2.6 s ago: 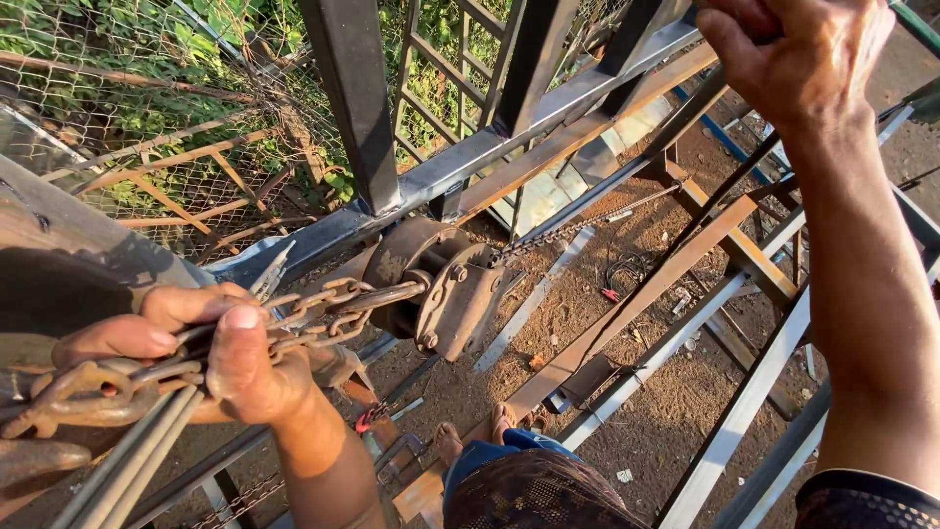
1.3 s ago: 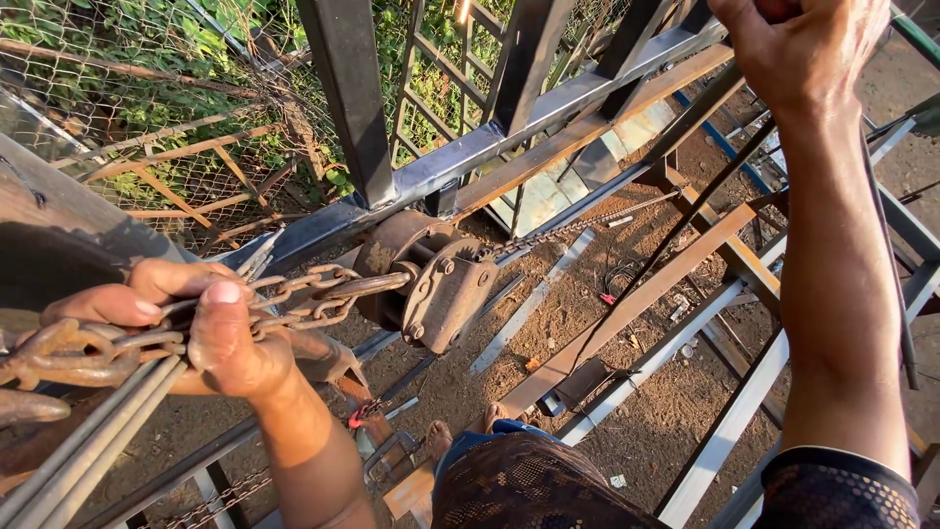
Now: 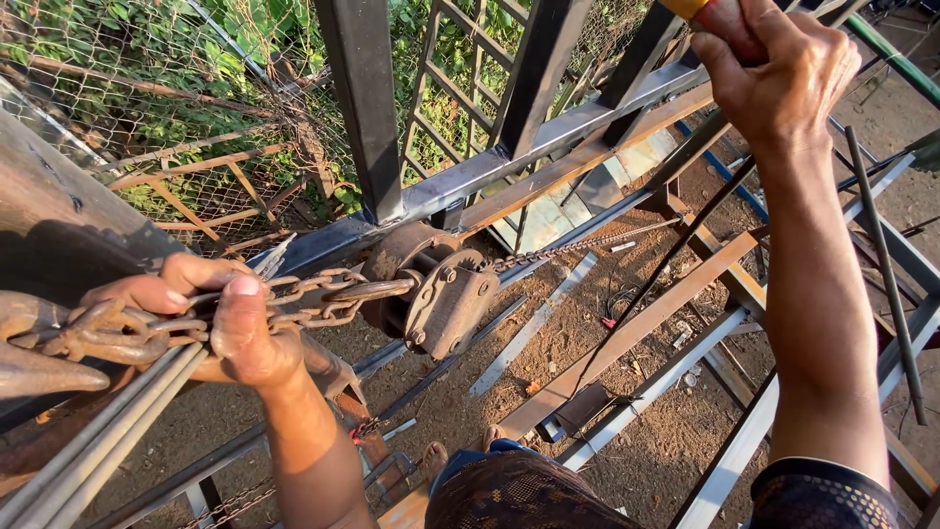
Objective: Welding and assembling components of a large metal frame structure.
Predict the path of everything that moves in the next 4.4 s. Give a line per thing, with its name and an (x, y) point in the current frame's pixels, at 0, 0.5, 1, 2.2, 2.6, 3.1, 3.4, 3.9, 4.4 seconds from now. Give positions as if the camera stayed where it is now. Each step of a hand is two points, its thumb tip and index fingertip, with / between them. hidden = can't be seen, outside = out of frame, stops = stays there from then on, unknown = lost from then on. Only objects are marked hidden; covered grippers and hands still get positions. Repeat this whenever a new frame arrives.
yellow and red electrode holder: (705, 9) (673, 20) (687, 8) (673, 3) (655, 29) (674, 9) (676, 11) (669, 16) (681, 8)
left hand: (244, 276)/(220, 301) (242, 274)/(211, 299) (236, 278)/(192, 298) (229, 283)/(188, 301) (229, 280)/(187, 301) (228, 277)/(183, 302) (229, 276)/(189, 300) (228, 282)/(194, 301) (223, 280)/(185, 302)
right hand: (715, 51)/outside (682, 56)/(716, 10) (697, 48)/(724, 10) (685, 47)/(717, 0) (678, 58)/(708, 15) (683, 62)/(714, 11) (687, 62)/(719, 10) (687, 70)/(714, 17) (694, 65)/(723, 11)

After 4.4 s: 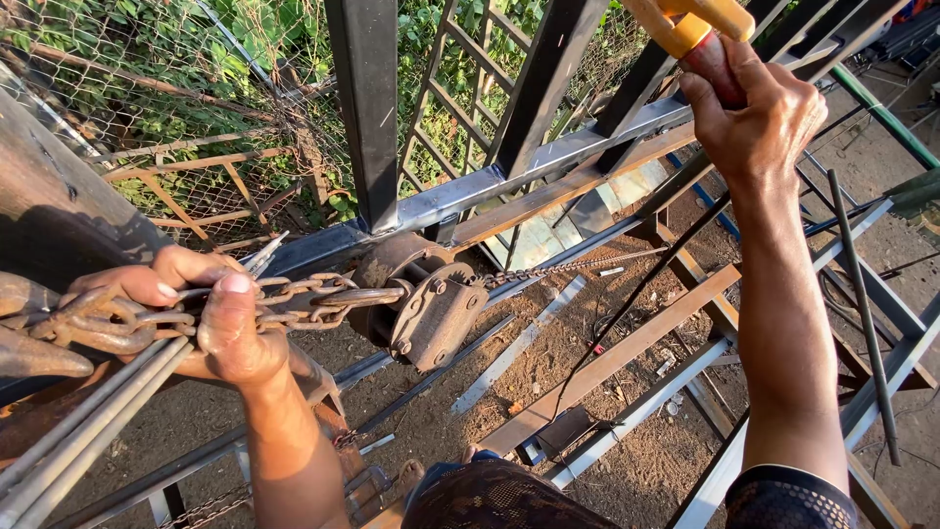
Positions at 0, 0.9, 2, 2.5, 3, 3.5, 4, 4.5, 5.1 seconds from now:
yellow and red electrode holder: (689, 34) (689, 41) (665, 54) (676, 42) (667, 46) (677, 44) (661, 51) (673, 43) (672, 47)
bundle of grey welding rods: (147, 372) (148, 377) (145, 380) (145, 380) (136, 386) (140, 381) (135, 383) stops
left hand: (233, 272)/(192, 293) (231, 280)/(205, 301) (229, 282)/(189, 299) (228, 283)/(189, 301) (217, 287)/(184, 302) (220, 285)/(189, 301) (215, 286)/(191, 301) (206, 288)/(164, 302) (210, 287)/(172, 299)
right hand: (699, 88)/(729, 38) (699, 89)/(732, 41) (684, 98)/(711, 54) (683, 92)/(717, 44) (680, 100)/(711, 54) (682, 93)/(712, 47) (672, 103)/(703, 60) (678, 93)/(710, 44) (678, 100)/(709, 51)

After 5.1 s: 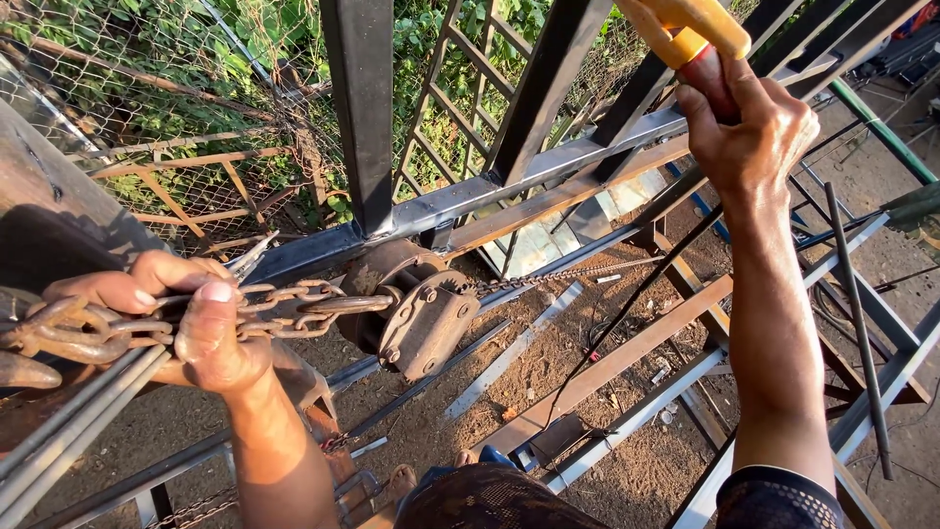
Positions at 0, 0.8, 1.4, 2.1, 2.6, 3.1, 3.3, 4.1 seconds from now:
left hand: (212, 281)/(173, 292) (209, 283)/(177, 295) (211, 283)/(185, 299) (211, 282)/(170, 295) (212, 283)/(181, 302) (212, 285)/(173, 298) (212, 288)/(189, 304) (204, 294)/(167, 308)

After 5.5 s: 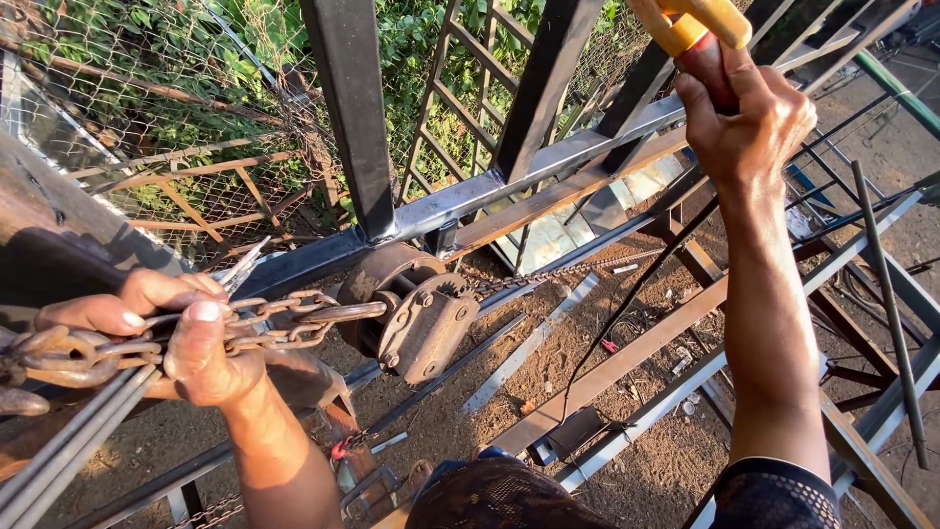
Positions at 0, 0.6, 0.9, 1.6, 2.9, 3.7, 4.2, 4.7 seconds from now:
bundle of grey welding rods: (123, 395) (119, 398) (118, 397) (109, 400) (114, 395) (107, 396) (100, 400) (100, 402)
left hand: (200, 304)/(180, 319) (195, 306)/(176, 325) (194, 306)/(179, 321) (184, 310)/(163, 325) (191, 307)/(184, 324) (185, 310)/(185, 327) (176, 312)/(154, 323) (175, 310)/(154, 323)
right hand: (693, 89)/(726, 34) (689, 97)/(717, 49) (688, 90)/(721, 33) (686, 83)/(711, 35) (685, 87)/(716, 36) (688, 89)/(714, 39) (679, 97)/(706, 53) (689, 92)/(715, 42)

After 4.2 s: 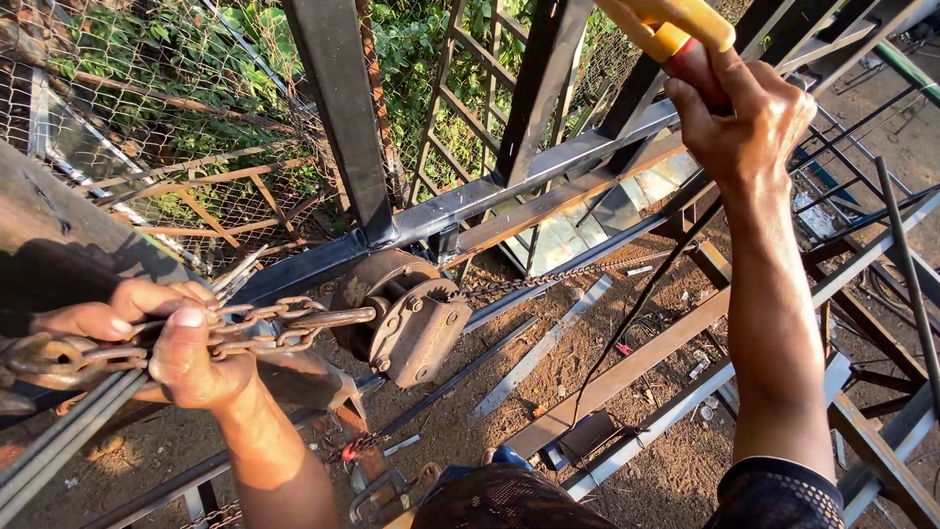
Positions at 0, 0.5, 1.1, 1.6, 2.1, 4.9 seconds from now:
yellow and red electrode holder: (671, 40) (681, 32) (677, 38) (684, 31) (707, 179) (651, 331)
left hand: (185, 312)/(165, 323) (184, 311)/(164, 324) (188, 312)/(186, 328) (190, 310)/(191, 324) (187, 337)/(196, 347) unknown
right hand: (683, 96)/(709, 51) (692, 90)/(717, 39) (689, 93)/(713, 48) (694, 91)/(717, 53) (689, 228)/(688, 226) (641, 359)/(641, 359)

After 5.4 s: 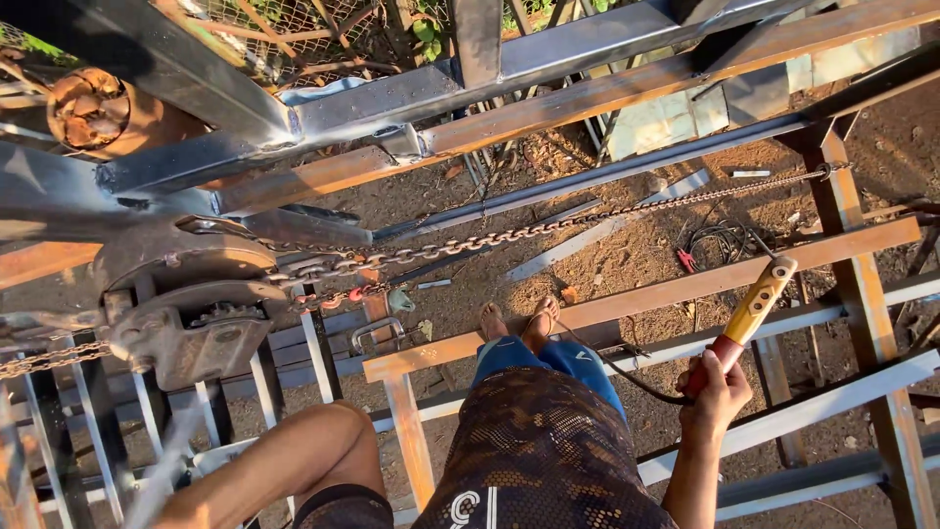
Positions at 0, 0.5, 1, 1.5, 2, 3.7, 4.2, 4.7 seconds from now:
yellow and red electrode holder: (743, 326) (696, 273) (687, 245) stops
bundle of grey welding rods: (164, 470) (494, 286) (484, 190) (498, 185) (547, 192) hidden hidden hidden
left hand: (20, 462)/(41, 422) (504, 236)/(513, 218) (493, 179)/(500, 156) (512, 164)/(512, 165) (527, 136)/(531, 138) unknown
right hand: (707, 353)/(706, 353) (683, 308)/(680, 306) (688, 285)/(686, 285) (681, 281)/(679, 283) (679, 280)/(677, 280) (678, 280)/(675, 277) (683, 284)/(679, 279) (678, 277)/(676, 269)

